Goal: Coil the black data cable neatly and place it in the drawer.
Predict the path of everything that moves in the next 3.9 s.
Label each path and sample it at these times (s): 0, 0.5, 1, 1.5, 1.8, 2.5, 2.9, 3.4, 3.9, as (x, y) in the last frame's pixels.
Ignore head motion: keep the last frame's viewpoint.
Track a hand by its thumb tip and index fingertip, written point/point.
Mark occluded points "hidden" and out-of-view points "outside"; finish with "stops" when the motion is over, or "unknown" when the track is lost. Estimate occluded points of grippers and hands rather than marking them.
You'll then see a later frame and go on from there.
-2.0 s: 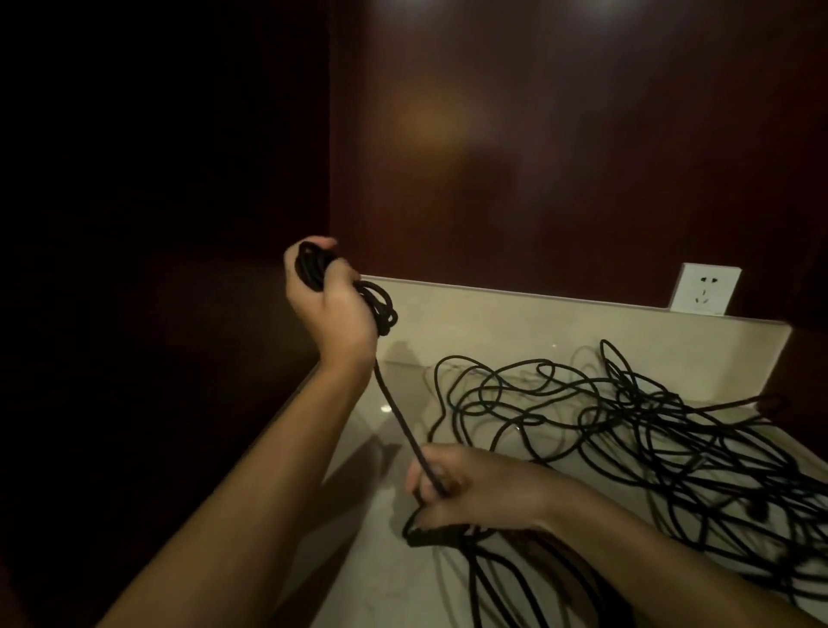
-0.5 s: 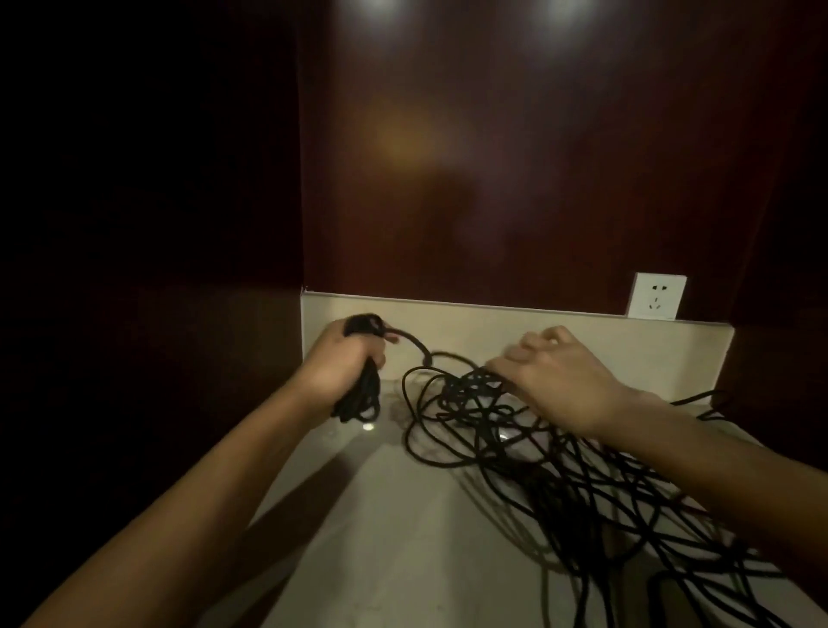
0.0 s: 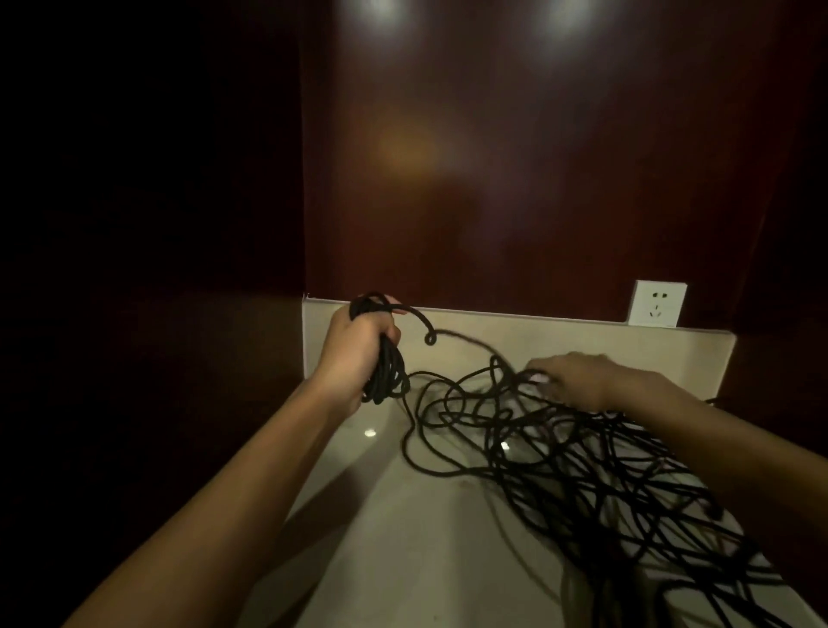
long black data cable: (386, 360) (403, 347) (380, 333) (388, 357) (401, 334) (432, 375) (397, 380) (399, 385) (399, 411)
left hand: (396, 335)/(402, 313) (409, 305)/(413, 302) (389, 293)/(397, 273) (385, 322)/(389, 295) (407, 339)/(419, 304) (426, 343)/(432, 327) (404, 350)/(413, 330) (417, 367)/(437, 342) (413, 391)/(452, 383)
right hand: (532, 385)/(516, 371) (411, 405)/(439, 309) (398, 381)/(402, 365) (475, 342)/(449, 345) (470, 334)/(481, 328) (467, 306)/(474, 304) (458, 351)/(456, 333) (463, 321)/(458, 321) (457, 317)/(452, 322)

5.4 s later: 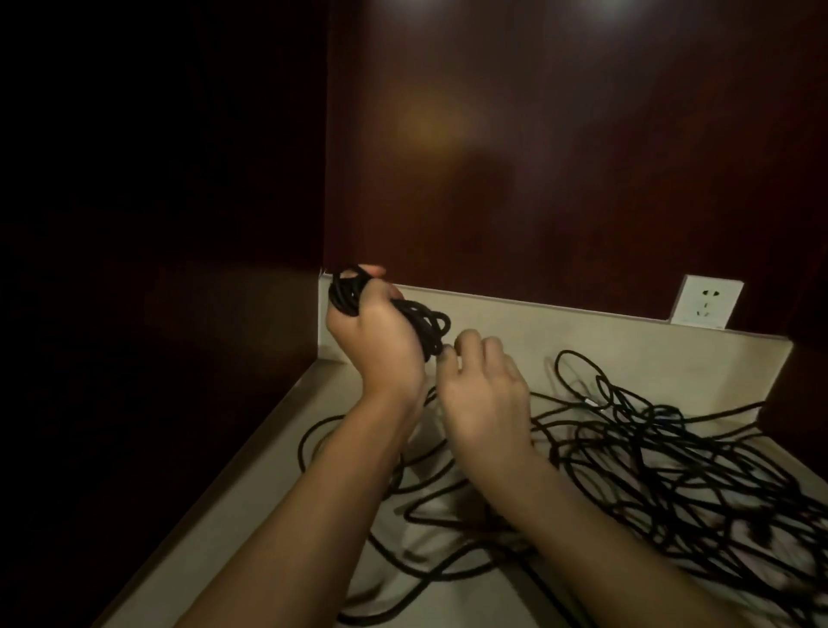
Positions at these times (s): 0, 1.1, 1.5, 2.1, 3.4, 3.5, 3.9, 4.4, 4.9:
long black data cable: (408, 317) (445, 324) (446, 317) (457, 423) (388, 423) (389, 417) (390, 388) (435, 428) (466, 447)
left hand: (386, 295)/(382, 275) (452, 326)/(461, 300) (456, 327)/(450, 293) (515, 455)/(490, 434) (422, 413)/(427, 360) (415, 408)/(427, 355) (425, 416)/(445, 371) (458, 433)/(459, 339) (499, 482)/(489, 351)
right hand: (465, 386)/(458, 370) (442, 415)/(433, 435) (479, 448)/(484, 446) (492, 412)/(485, 411) (502, 365)/(486, 353) (506, 353)/(494, 347) (499, 357)/(499, 359) (491, 421)/(476, 383) (545, 414)/(556, 384)

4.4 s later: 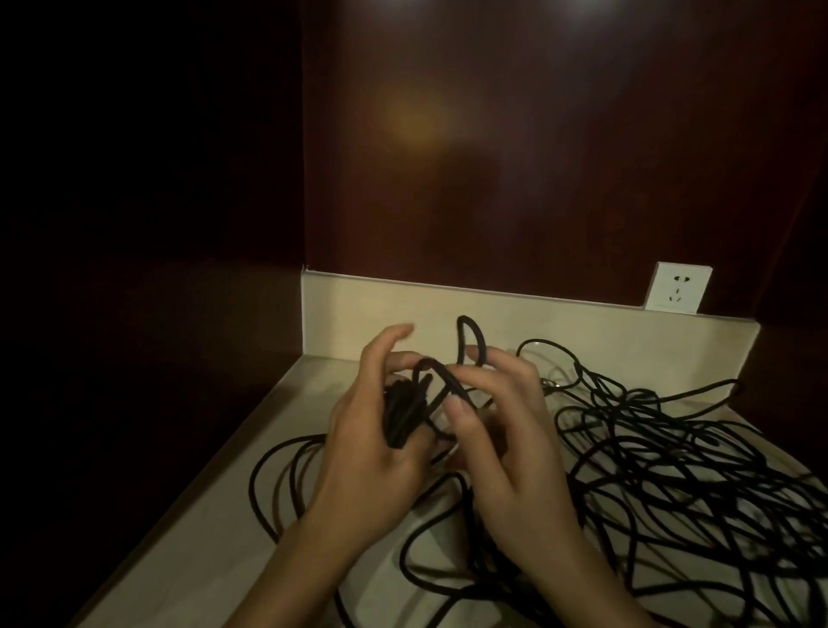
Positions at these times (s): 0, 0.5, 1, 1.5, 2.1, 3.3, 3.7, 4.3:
long black data cable: (405, 410) (435, 428) (441, 432) (440, 422) (419, 401) (428, 389) (421, 410) (436, 407)
left hand: (429, 415)/(427, 325) (466, 459)/(456, 335) (444, 460)/(453, 320) (459, 443)/(424, 316) (417, 409)/(412, 372) (457, 428)/(443, 348) (460, 441)/(440, 367) (408, 395)/(396, 393)
right hand: (457, 401)/(443, 367) (510, 394)/(519, 365) (464, 399)/(467, 390) (437, 424)/(424, 416) (451, 402)/(459, 356) (420, 375)/(427, 400) (413, 392)/(425, 410) (429, 389)/(427, 397)

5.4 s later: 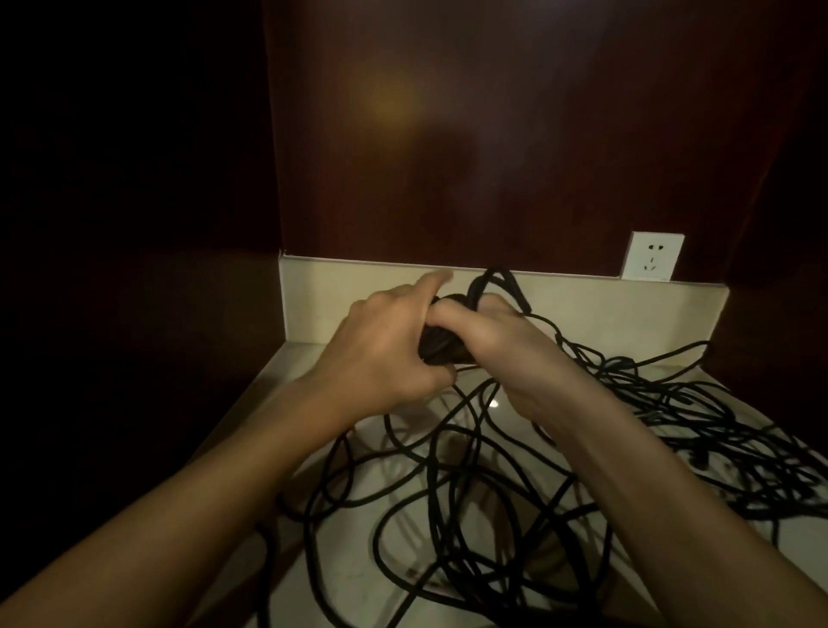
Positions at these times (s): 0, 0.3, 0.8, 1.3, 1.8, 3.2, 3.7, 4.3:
long black data cable: (442, 341) (384, 326) (383, 355) (354, 339) (353, 355) (368, 391) (343, 379) (316, 336)
left hand: (451, 365)/(455, 253) (414, 354)/(432, 312) (409, 368)/(396, 368) (389, 356)/(400, 338) (383, 310)/(381, 315) (399, 416)/(405, 417) (381, 361)/(408, 367) (348, 310)/(375, 317)
right hand: (421, 306)/(424, 325) (459, 288)/(439, 325) (447, 257)/(461, 237) (483, 349)/(478, 338) (501, 258)/(505, 215) (461, 316)/(418, 294) (413, 385)/(373, 348) (424, 328)/(408, 350)

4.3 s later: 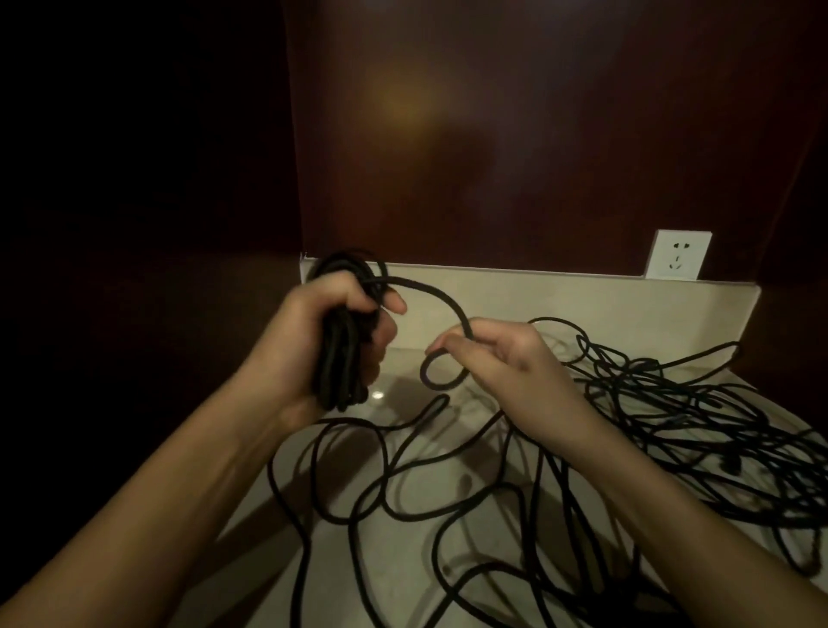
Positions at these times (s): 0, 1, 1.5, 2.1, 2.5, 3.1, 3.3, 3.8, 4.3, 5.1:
long black data cable: (343, 337) (361, 325) (371, 300) (426, 293) (380, 275) (401, 304) (425, 318) (447, 268) (466, 355) (449, 383)
left hand: (375, 312)/(401, 318) (372, 268)/(378, 270) (377, 264)/(362, 251) (440, 305)/(434, 292) (397, 283)/(400, 290) (419, 307)/(413, 319) (441, 326)/(438, 325) (483, 275)/(488, 266) (491, 362)/(487, 364) (486, 365)/(513, 361)
right hand: (448, 330)/(432, 351) (376, 423)/(406, 410) (397, 380)/(383, 426) (442, 399)/(463, 387) (435, 369)/(436, 367) (456, 410)/(464, 435) (477, 405)/(486, 404) (445, 425)/(442, 412) (485, 382)/(506, 367) (545, 369)/(531, 355)

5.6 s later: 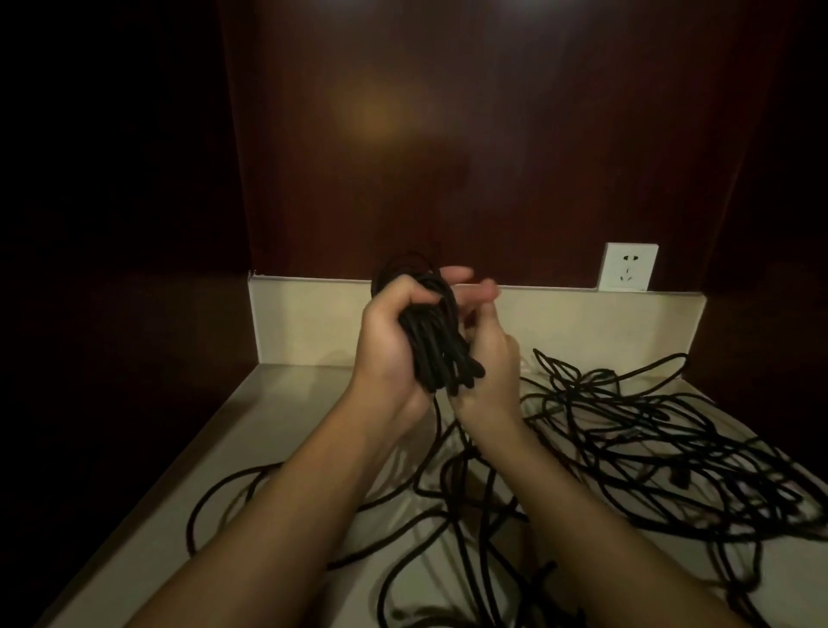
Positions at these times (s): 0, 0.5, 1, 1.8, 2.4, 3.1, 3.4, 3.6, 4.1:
long black data cable: (431, 331) (404, 255) (328, 270) (379, 318) (362, 336) (297, 350) (291, 364) (287, 375) (267, 386)
left hand: (442, 297)/(475, 280) (395, 217)/(395, 211) (311, 238)/(305, 231) (415, 324)/(386, 295) (362, 343)/(352, 316) (315, 354)/(300, 366) (310, 371)/(289, 352) (306, 383)/(284, 354) (289, 390)/(290, 355)
right hand: (439, 324)/(450, 315) (531, 212)/(526, 183) (380, 408)/(377, 383) (420, 460)/(380, 410) (467, 343)/(449, 337) (375, 333)/(383, 318) (346, 338)/(360, 346) (369, 326)/(385, 338) (464, 314)/(476, 338)

